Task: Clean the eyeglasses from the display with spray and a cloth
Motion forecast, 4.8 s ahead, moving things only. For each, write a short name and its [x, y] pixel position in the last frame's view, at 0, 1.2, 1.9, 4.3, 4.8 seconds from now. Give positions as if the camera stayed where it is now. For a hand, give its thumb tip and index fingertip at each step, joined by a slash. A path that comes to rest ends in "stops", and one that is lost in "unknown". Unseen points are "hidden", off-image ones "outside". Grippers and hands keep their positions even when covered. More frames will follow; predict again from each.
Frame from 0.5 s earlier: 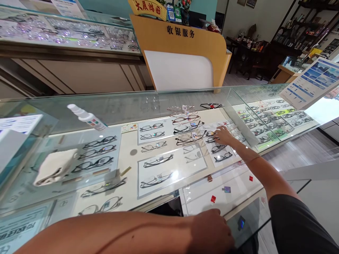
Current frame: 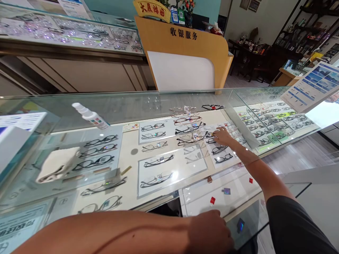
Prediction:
black and red eyeglasses: [212, 107] [212, 107] [212, 107] [210, 128] [210, 129]
right hand: [215, 137]/[213, 138] [225, 197]/[244, 201] [212, 110]/[212, 109] [204, 142]/[206, 139] [233, 210]/[244, 210]

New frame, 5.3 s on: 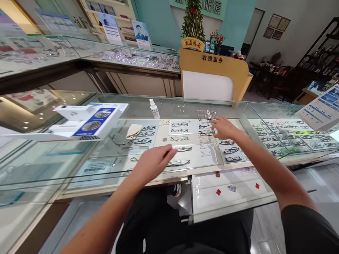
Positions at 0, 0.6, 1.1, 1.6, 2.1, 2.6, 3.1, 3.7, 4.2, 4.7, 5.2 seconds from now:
bunch of dark-framed eyeglasses: [207, 127] [207, 129] [213, 193] [209, 167] [205, 150] [204, 150] [205, 153] [205, 153] [205, 149] stops
left hand: [176, 150]/[168, 160] [150, 149]/[140, 160] [151, 150]/[141, 160] [153, 151]/[140, 161] [151, 151]/[139, 161] [151, 151]/[137, 161] [150, 150]/[138, 161] [150, 151]/[138, 161] [145, 154]/[144, 158] stops
right hand: [214, 134]/[212, 133] [214, 130]/[211, 131] [224, 194]/[220, 195] [213, 166]/[211, 168] [207, 150]/[206, 152] [206, 152]/[205, 153] [208, 157]/[207, 159] [206, 160]/[206, 158] unknown

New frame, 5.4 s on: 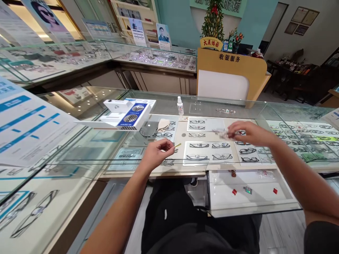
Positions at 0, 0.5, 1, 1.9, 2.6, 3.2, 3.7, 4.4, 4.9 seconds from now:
clear-framed eyeglasses: [221, 132] [223, 182] [218, 137] [215, 130] stops
clear-framed eyeglasses: [226, 111] [226, 111] [226, 111] [226, 111] [226, 111] [226, 111] [226, 111] [227, 110] [230, 147]
left hand: [175, 148]/[171, 150] [172, 147]/[171, 150] [166, 147]/[168, 153] [165, 148]/[166, 154] [165, 148]/[166, 153] [170, 146]/[169, 150] [170, 145]/[171, 146] [171, 144]/[174, 143] [172, 144]/[173, 133]
right hand: [232, 137]/[228, 139] [233, 180]/[230, 185] [221, 139]/[218, 141] [217, 137]/[215, 136] [216, 132]/[214, 132] unknown

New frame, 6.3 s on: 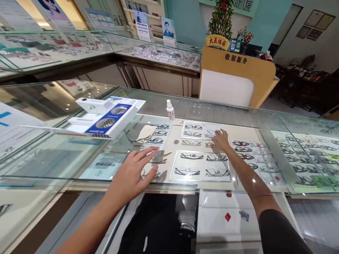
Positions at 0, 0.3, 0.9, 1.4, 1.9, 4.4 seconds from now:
white drawer with red tags: [236, 221] [236, 221] [236, 221] [236, 221] [246, 225] [225, 210]
left hand: [156, 164]/[160, 150] [153, 165]/[162, 149] [153, 165]/[160, 151] [147, 161]/[140, 171] [150, 161]/[138, 175] outside
right hand: [213, 137]/[213, 133] [212, 133]/[211, 134] [210, 130]/[211, 132] [199, 159]/[197, 161] [234, 236]/[233, 227] [243, 184]/[240, 170]

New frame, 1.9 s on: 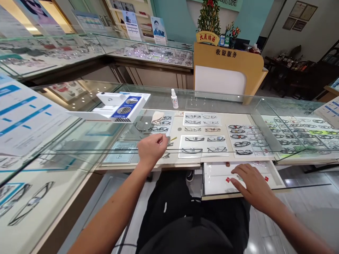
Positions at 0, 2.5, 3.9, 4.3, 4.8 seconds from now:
white drawer with red tags: [241, 179] [228, 165] stops
white and blue open box: [121, 107] [121, 107] [58, 105] [53, 108] [53, 108]
beige cleaning cloth: [157, 116] [157, 116] [157, 116] [157, 115] [136, 118]
blue and white sign: [28, 114] outside outside stops
left hand: [163, 136]/[156, 146] [15, 135]/outside [98, 98]/[63, 92] [162, 122]/[162, 115] [137, 120]/[136, 119]
right hand: [231, 178]/[230, 176] [237, 150]/[234, 142] [238, 150]/[234, 141] [238, 150]/[234, 141] [227, 149]/[227, 143]

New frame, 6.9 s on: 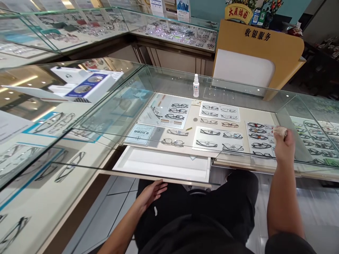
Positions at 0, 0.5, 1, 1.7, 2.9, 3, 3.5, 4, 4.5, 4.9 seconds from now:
beige cleaning cloth: [280, 132] [265, 134] [269, 132] [270, 132] [267, 132] stops
empty white drawer: [163, 165] [164, 169] [158, 174] [152, 181] stops
bunch of thin black eyeglasses: [208, 138] [208, 138] [208, 138] [210, 140] [214, 139] [215, 139] [202, 153] [205, 158] [216, 122] [211, 117]
left hand: [164, 179]/[162, 180] [153, 183]/[147, 182] [123, 185]/[113, 188] [205, 148]/[207, 141] [214, 143]/[214, 137] [214, 143]/[215, 137] [199, 154]/[198, 155] [199, 161]/[192, 163] [214, 121]/[210, 122] [212, 114]/[208, 114]
right hand: [274, 132]/[275, 128] [257, 134]/[262, 125] [261, 132]/[272, 125] [263, 132]/[275, 125] [261, 133]/[270, 127] [262, 132]/[271, 127] [263, 132]/[266, 127] stops

